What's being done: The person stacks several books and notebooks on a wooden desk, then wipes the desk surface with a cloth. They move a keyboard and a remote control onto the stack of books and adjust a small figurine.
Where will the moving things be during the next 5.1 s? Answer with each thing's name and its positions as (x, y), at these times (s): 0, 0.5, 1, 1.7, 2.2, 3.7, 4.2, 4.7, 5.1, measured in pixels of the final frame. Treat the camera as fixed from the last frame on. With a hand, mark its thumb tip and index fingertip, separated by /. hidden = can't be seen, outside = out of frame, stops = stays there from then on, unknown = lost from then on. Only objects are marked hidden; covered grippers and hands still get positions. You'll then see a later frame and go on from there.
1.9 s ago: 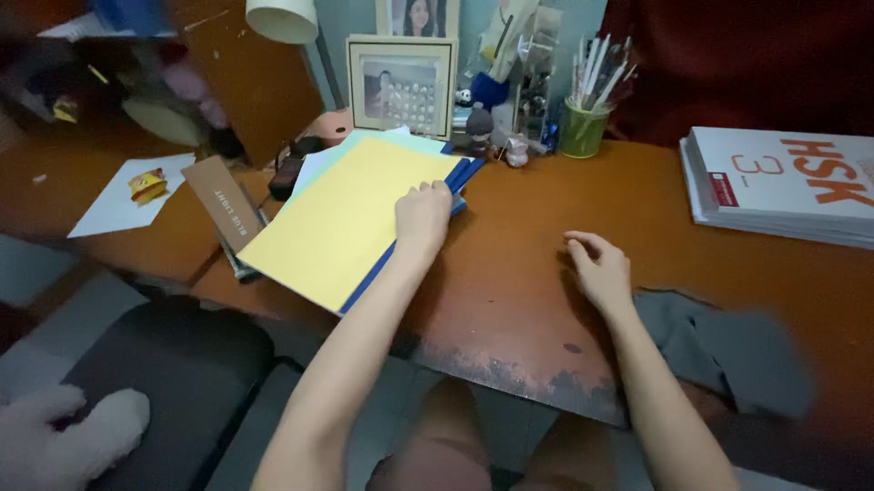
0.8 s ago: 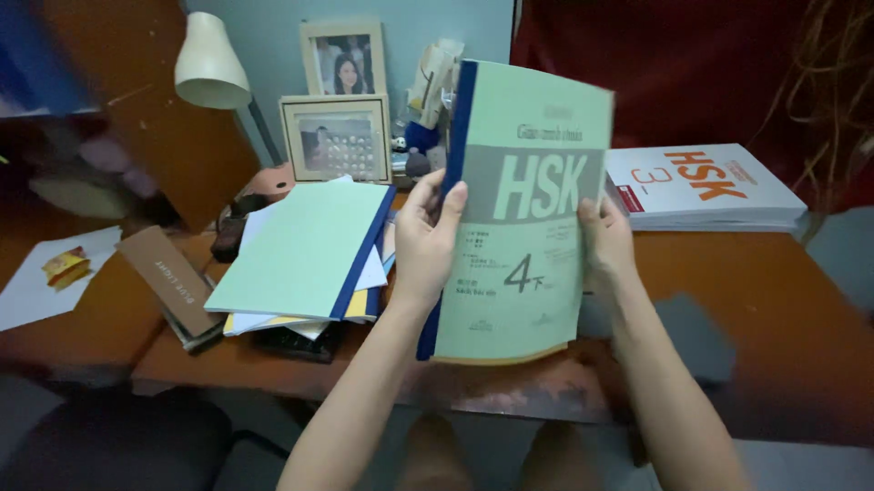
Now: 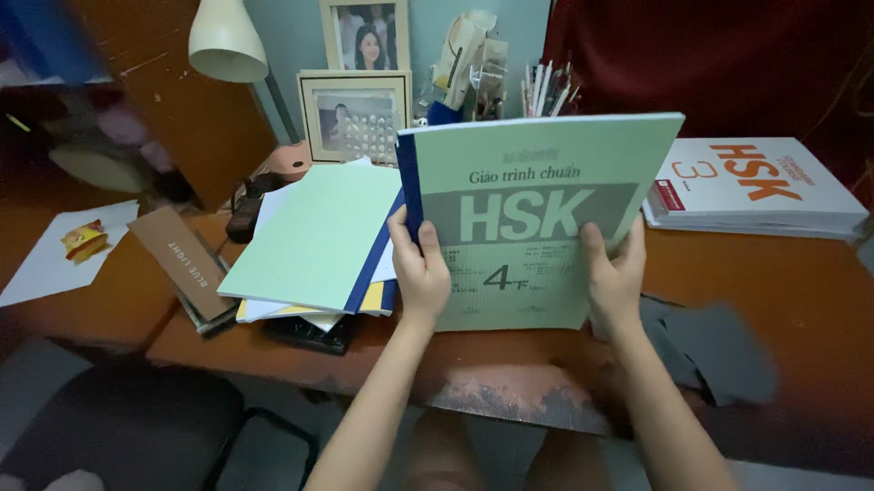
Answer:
bundle of HSK 4下 books with green front cover: (526, 222) (527, 230) (526, 238) (531, 241) (530, 238) (523, 228) (723, 218) (848, 173) (781, 154)
left hand: (424, 232)/(418, 215) (428, 275)/(435, 274) (436, 150)/(413, 138) (449, 179)/(414, 165) (463, 210)/(416, 194) (451, 267)/(450, 281) (617, 214)/(603, 250) (567, 191)/(591, 194) (571, 191)/(593, 194)
right hand: (589, 219)/(606, 197) (583, 253)/(586, 236) (615, 153)/(627, 144) (612, 184)/(636, 155) (593, 201)/(610, 191) (560, 286)/(565, 278) (759, 259)/(764, 258) (863, 200)/outside (773, 154)/(790, 175)

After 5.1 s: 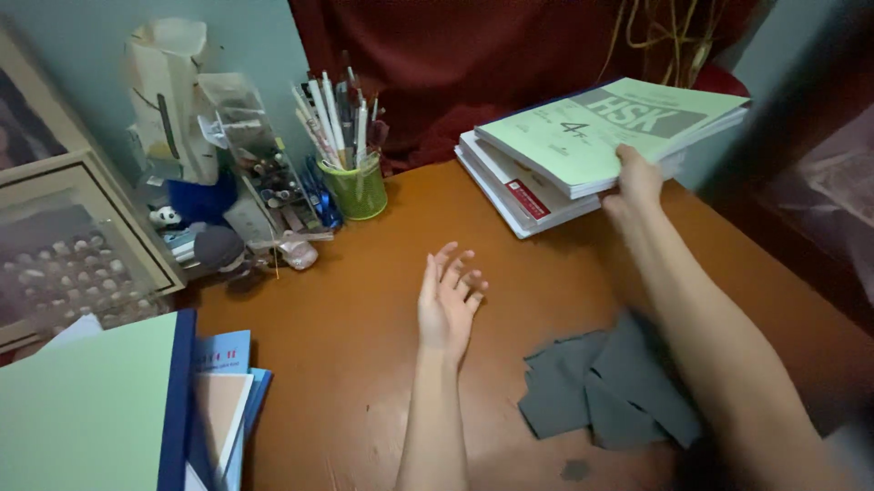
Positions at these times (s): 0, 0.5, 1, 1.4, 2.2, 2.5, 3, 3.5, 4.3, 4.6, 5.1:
bundle of HSK 4下 books with green front cover: (612, 125) (583, 137) (579, 142) (574, 144) (582, 140) stops
left hand: (429, 258)/(455, 247) (431, 257)/(454, 244) (469, 261)/(479, 252) (520, 244)/(514, 247) (559, 208)/(526, 195) (558, 210)/(527, 197) (549, 213)/(532, 207) (549, 217)/(527, 208) (545, 218)/(523, 204) (544, 217)/(525, 206) (538, 214)/(522, 211)
right hand: (612, 133)/(627, 147) (591, 157)/(601, 167) (647, 160)/(649, 177) (704, 139)/(686, 138) (679, 150)/(686, 140) (678, 143)/(686, 136) (686, 143)/(687, 142) (688, 142)/(685, 146) (699, 143)/(688, 154) (694, 147)/(686, 153) (682, 151)/(686, 144)

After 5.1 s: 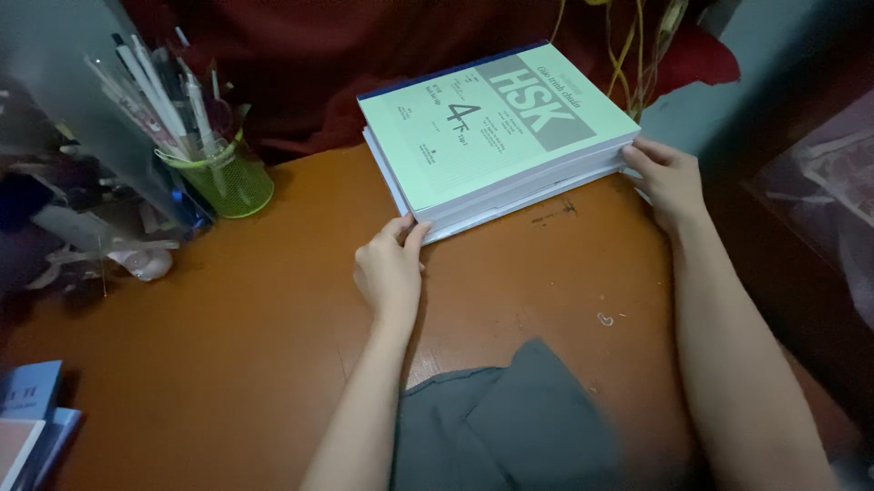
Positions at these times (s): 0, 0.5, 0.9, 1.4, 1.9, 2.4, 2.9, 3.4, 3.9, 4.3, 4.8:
left hand: (427, 228)/(412, 223) (427, 227)/(413, 223) (429, 231)/(415, 222) (431, 222)/(417, 223) (436, 230)/(417, 219) (431, 232)/(418, 226) (432, 234)/(418, 228) (430, 234)/(417, 228) (430, 236)/(413, 223) (426, 253)/(411, 230) (285, 333)/(278, 301)
right hand: (620, 148)/(629, 138) (617, 147)/(632, 139) (619, 148)/(629, 144) (618, 146)/(633, 140) (618, 150)/(627, 146) (615, 154)/(627, 143) (613, 158)/(627, 137) (616, 161)/(632, 142) (615, 161)/(627, 145) (613, 170)/(636, 151) (507, 225)/(544, 174)

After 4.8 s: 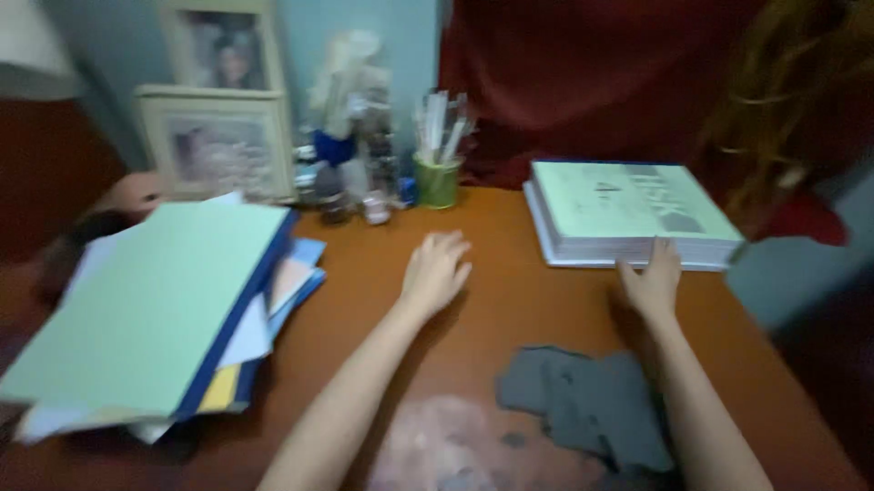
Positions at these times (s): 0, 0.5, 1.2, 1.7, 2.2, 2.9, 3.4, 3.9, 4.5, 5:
green HSK 4上 book: (161, 303) (199, 281) (225, 283) (440, 260) (453, 229) (444, 234) (435, 227) (443, 217) (429, 225) (445, 218)
left hand: (466, 266)/(467, 247) (271, 261)/(243, 239) (294, 274)/(290, 271) (468, 313)/(473, 285) (357, 246)/(354, 290) (314, 241)/(316, 289) (367, 303)/(331, 293) (377, 285)/(335, 288) (371, 300)/(332, 305) (380, 302)/(337, 303)
right hand: (620, 259)/(657, 235) (449, 269)/(446, 257) (434, 300)/(428, 292) (421, 299)/(405, 280) (469, 286)/(500, 246) (443, 285)/(495, 245) (441, 290)/(493, 252) (458, 283)/(511, 247) (445, 294)/(498, 257) (457, 295)/(517, 258)

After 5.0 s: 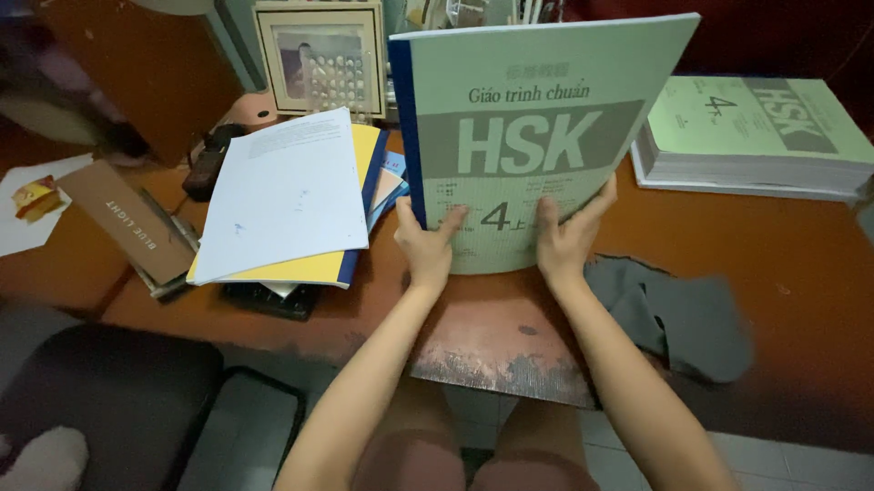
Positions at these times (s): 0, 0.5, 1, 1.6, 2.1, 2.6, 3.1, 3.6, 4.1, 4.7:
green HSK 4上 book: (526, 147) (503, 141) (568, 124) (823, 121) (807, 136) (779, 128) (768, 128) (754, 121) stops
left hand: (468, 207)/(428, 205) (461, 212)/(412, 200) (522, 142)/(483, 152) (688, 114)/(656, 121) (715, 172)/(713, 142) (670, 160)/(691, 150) (673, 160)/(680, 148) (687, 155)/(663, 132) (673, 164)/(657, 137) (676, 162)/(659, 137)
right hand: (546, 198)/(613, 165) (538, 192)/(601, 166) (646, 147)/(665, 132) outside (850, 155)/(870, 171) (845, 155)/(790, 173) outside outside outside outside

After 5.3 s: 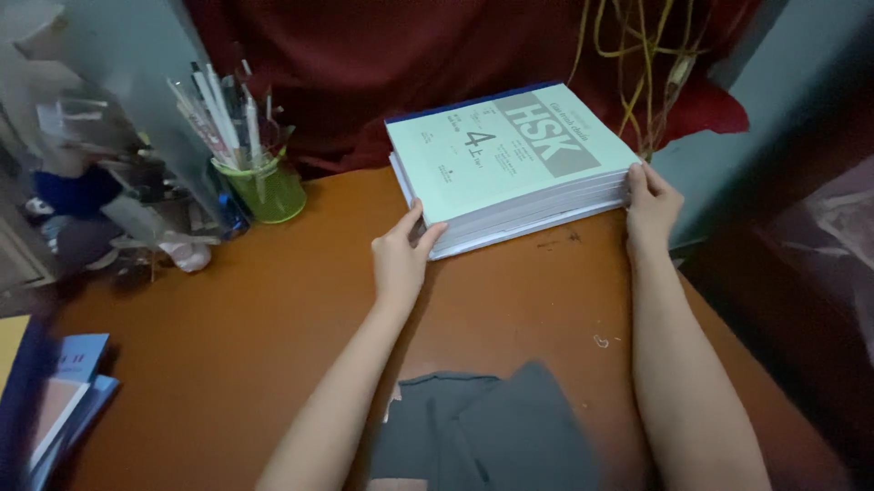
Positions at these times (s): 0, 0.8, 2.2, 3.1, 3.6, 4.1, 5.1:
green HSK 4上 book: (508, 149) (511, 150) (472, 176) stops
yellow HSK book with white printed sheet: (16, 368) (16, 368) (16, 368) (16, 368) outside outside outside
left hand: (445, 230)/(420, 204) (445, 225)/(413, 203) (295, 331)/(290, 290) outside outside outside outside
right hand: (634, 165)/(641, 159) (627, 168)/(635, 159) (583, 164)/(574, 156) (148, 489)/(135, 474) (160, 485)/(150, 476) outside/(88, 472) (196, 419)/(279, 335)

